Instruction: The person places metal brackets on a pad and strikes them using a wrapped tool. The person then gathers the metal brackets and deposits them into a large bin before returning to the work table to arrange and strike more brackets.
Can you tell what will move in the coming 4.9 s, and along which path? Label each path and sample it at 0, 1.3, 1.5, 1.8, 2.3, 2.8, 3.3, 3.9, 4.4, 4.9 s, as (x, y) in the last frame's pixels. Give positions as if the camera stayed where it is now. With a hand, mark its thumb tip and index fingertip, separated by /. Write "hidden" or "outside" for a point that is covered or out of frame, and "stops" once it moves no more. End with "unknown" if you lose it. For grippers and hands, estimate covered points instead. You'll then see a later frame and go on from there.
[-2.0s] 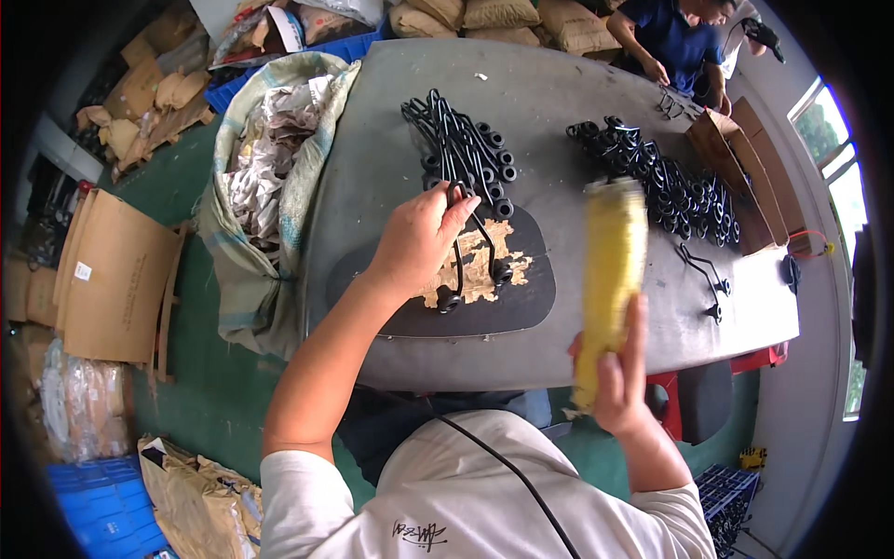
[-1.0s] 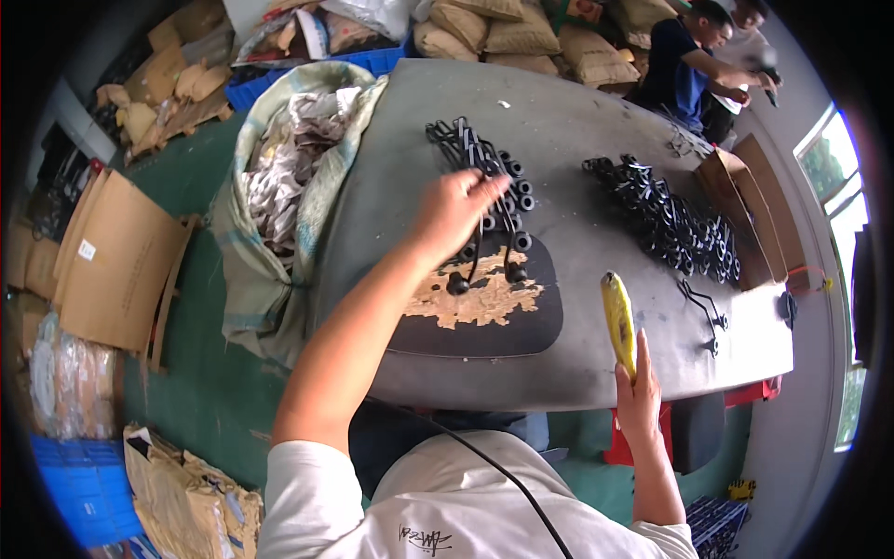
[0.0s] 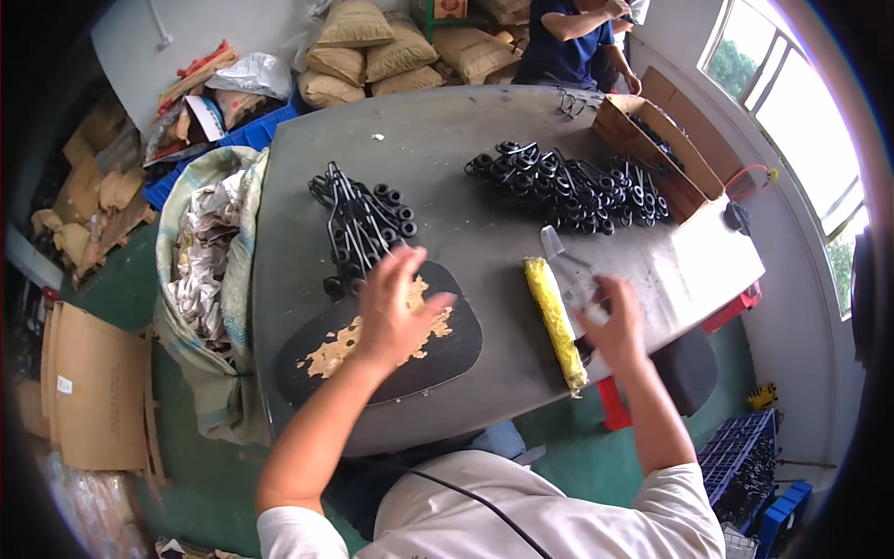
yellow wrapped striking tool: (555, 324) (502, 339) (464, 366) (521, 369) (545, 322) stops
black wire bracket: (573, 273) (378, 329) (372, 322) (368, 328) (360, 234) hidden hidden hidden hidden hidden
bunch of black wire brackets: (363, 224) (363, 224) (363, 224) (363, 224) (366, 224) (362, 221) (371, 204) (511, 193) (552, 211) (191, 416)
left hand: (437, 296)/(422, 252) (388, 273)/(368, 280) (384, 267)/(366, 278) (370, 266)/(367, 282) (362, 172)/(363, 194) (321, 191)/(345, 192) (321, 189)/(350, 191) (498, 246)/(472, 135) (601, 366)/(517, 151) (169, 452)/(172, 412)
right hand: (577, 313)/(595, 281) (516, 390)/(516, 338) (503, 420)/(494, 361) (553, 407)/(538, 363) (377, 264)/(410, 194) (360, 257)/(400, 199) (368, 251)/(409, 198) (459, 288)/(562, 252) (495, 339)/(596, 276) (218, 456)/(151, 398)

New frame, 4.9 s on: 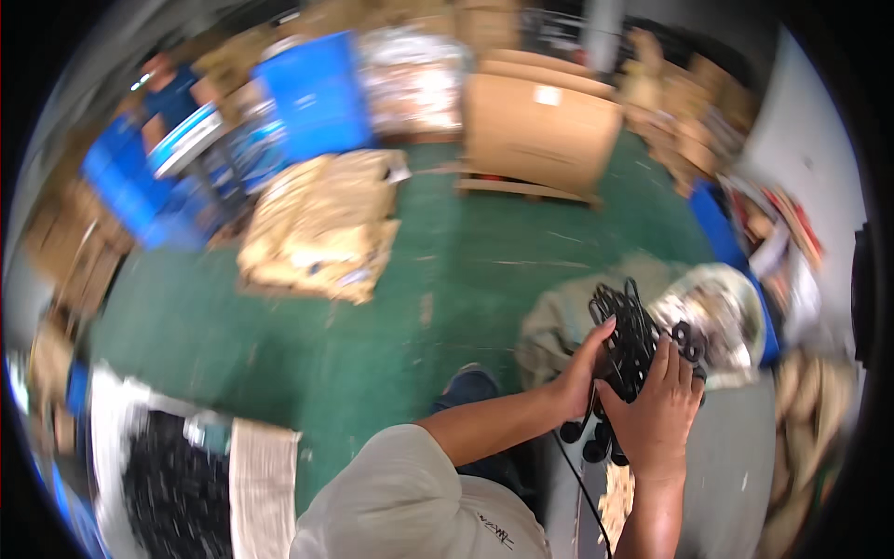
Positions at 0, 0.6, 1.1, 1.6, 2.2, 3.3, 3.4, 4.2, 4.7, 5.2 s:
bunch of black wire brackets: (631, 356) (356, 457) (202, 473) hidden hidden hidden hidden hidden hidden hidden
left hand: (607, 324)/(637, 337) (301, 440)/(344, 419) (170, 503)/(177, 477) (167, 422)/(161, 417) (411, 422)/(413, 406) (508, 403)/(513, 395) (507, 421)/(521, 415) (592, 482)/(631, 472) (596, 468)/(622, 465) (594, 466)/(623, 464)
right hand: (606, 385)/(665, 338) (324, 454)/(323, 409) (448, 297)/(449, 272) (597, 330)/(605, 310) (633, 471)/(649, 456) (603, 460)/(611, 457) (597, 464)/(606, 457) outside (710, 540)/(708, 546) (677, 558)/outside

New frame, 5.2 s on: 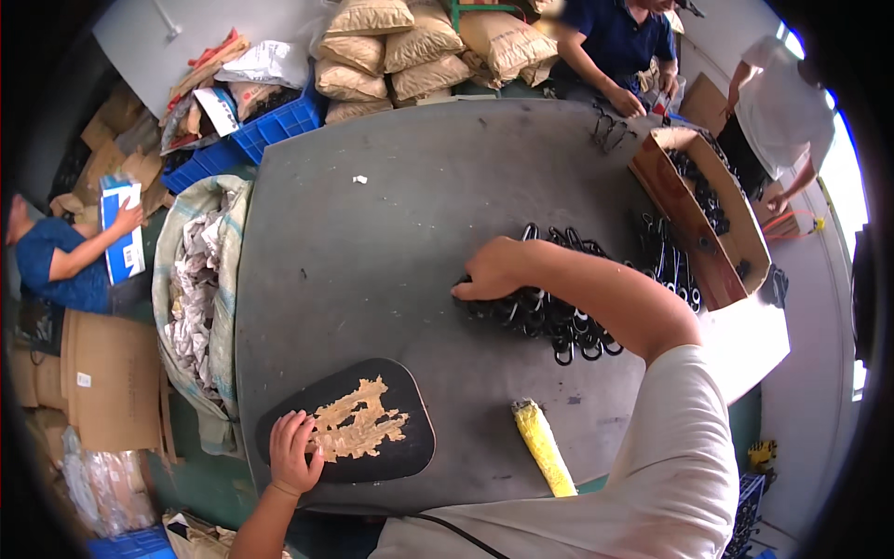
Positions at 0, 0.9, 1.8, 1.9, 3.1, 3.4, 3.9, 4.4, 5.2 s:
large pile of black wire brackets: (559, 291) (567, 331) stops
black wire bracket: hidden hidden hidden hidden (616, 326) (619, 334) (608, 336) (612, 364) (355, 457)
left hand: (317, 452)/(310, 423) (330, 438)/(319, 413) (331, 435)/(318, 407) (331, 435)/(318, 406) (339, 438)/(321, 409) (339, 436)/(323, 407) (335, 438)/(319, 408) (336, 437)/(319, 408) (383, 474)/(375, 455)
right hand: (455, 294)/(482, 280) (623, 307)/(619, 302) (609, 275)/(621, 267) (613, 264)/(624, 258) (597, 268)/(587, 260) (600, 280)/(593, 267) (617, 288)/(619, 274) (640, 304)/(643, 303) (354, 454)/(309, 427)

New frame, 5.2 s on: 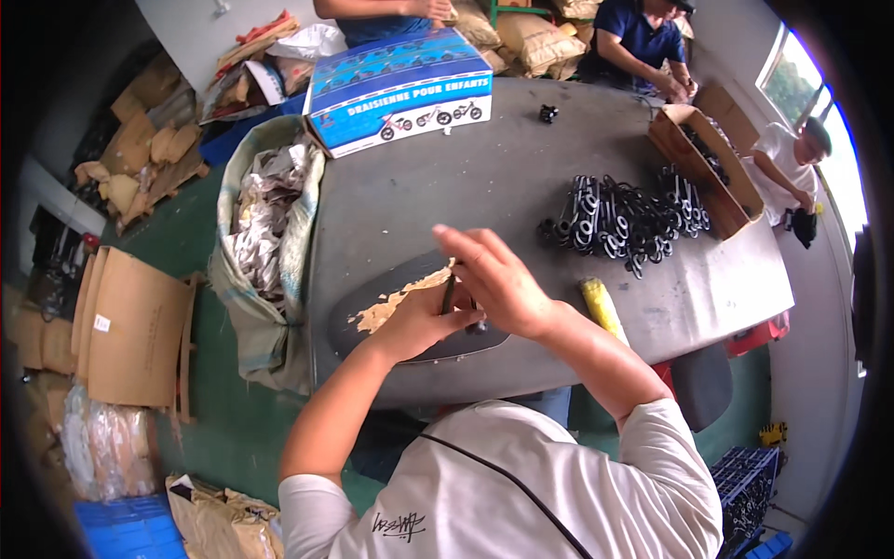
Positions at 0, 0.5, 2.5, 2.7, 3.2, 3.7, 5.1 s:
yellow wrapped striking tool: (605, 314) (604, 320) (593, 327) (602, 327) (598, 342) (598, 342) (593, 326)
black wire bracket: (458, 296) (420, 278) (412, 256) (421, 210) (434, 213) stops
black wire bracket: hidden hidden hidden hidden hidden (619, 236) (432, 301)
left hand: (478, 322)/(467, 311) (419, 261)/(429, 248) (408, 212)/(418, 223) (416, 169)/(418, 178) (421, 278)/(405, 245) (439, 303)/(425, 269) (406, 269)/(423, 266)
right hand: (462, 286)/(440, 235) (607, 351)/(621, 314) (607, 357)/(608, 317) (614, 350)/(620, 318) (615, 221)/(621, 202) (593, 209)/(603, 217) (586, 342)/(608, 303)

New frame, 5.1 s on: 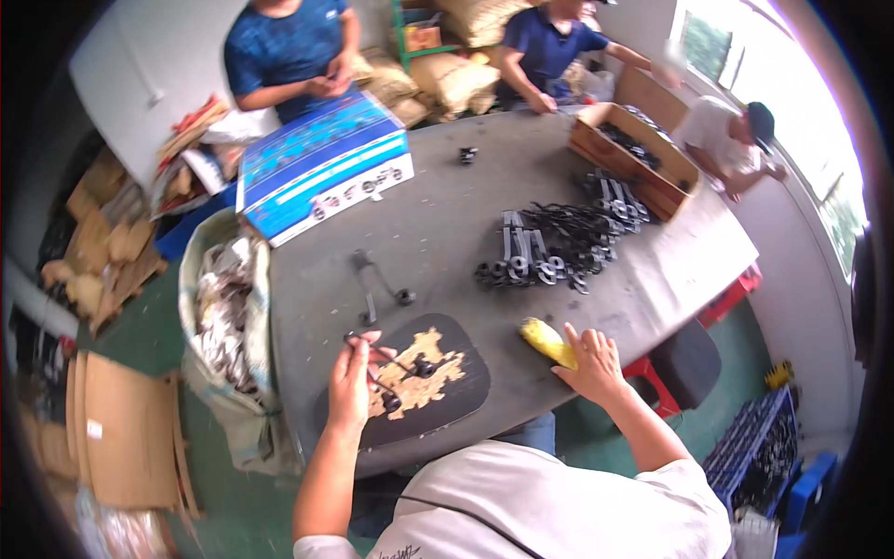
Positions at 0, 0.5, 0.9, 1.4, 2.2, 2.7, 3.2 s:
yellow wrapped striking tool: (556, 349) (512, 394) (473, 380) (442, 407) (556, 361) stops
black wire bracket: (388, 369) (408, 356) (400, 361) (389, 355) (380, 281) stops
left hand: (361, 342)/(377, 336) (396, 326)/(399, 321) (405, 333)/(395, 339) (398, 324)/(388, 335) (386, 285)/(361, 267) (415, 336)/(400, 312) (441, 335)/(432, 310)
right hand: (554, 366)/(566, 323) (514, 390)/(502, 367) (493, 402)/(477, 358) (482, 429)/(454, 393) (558, 279)/(561, 264) (523, 243)/(534, 245) (513, 238)/(526, 236)

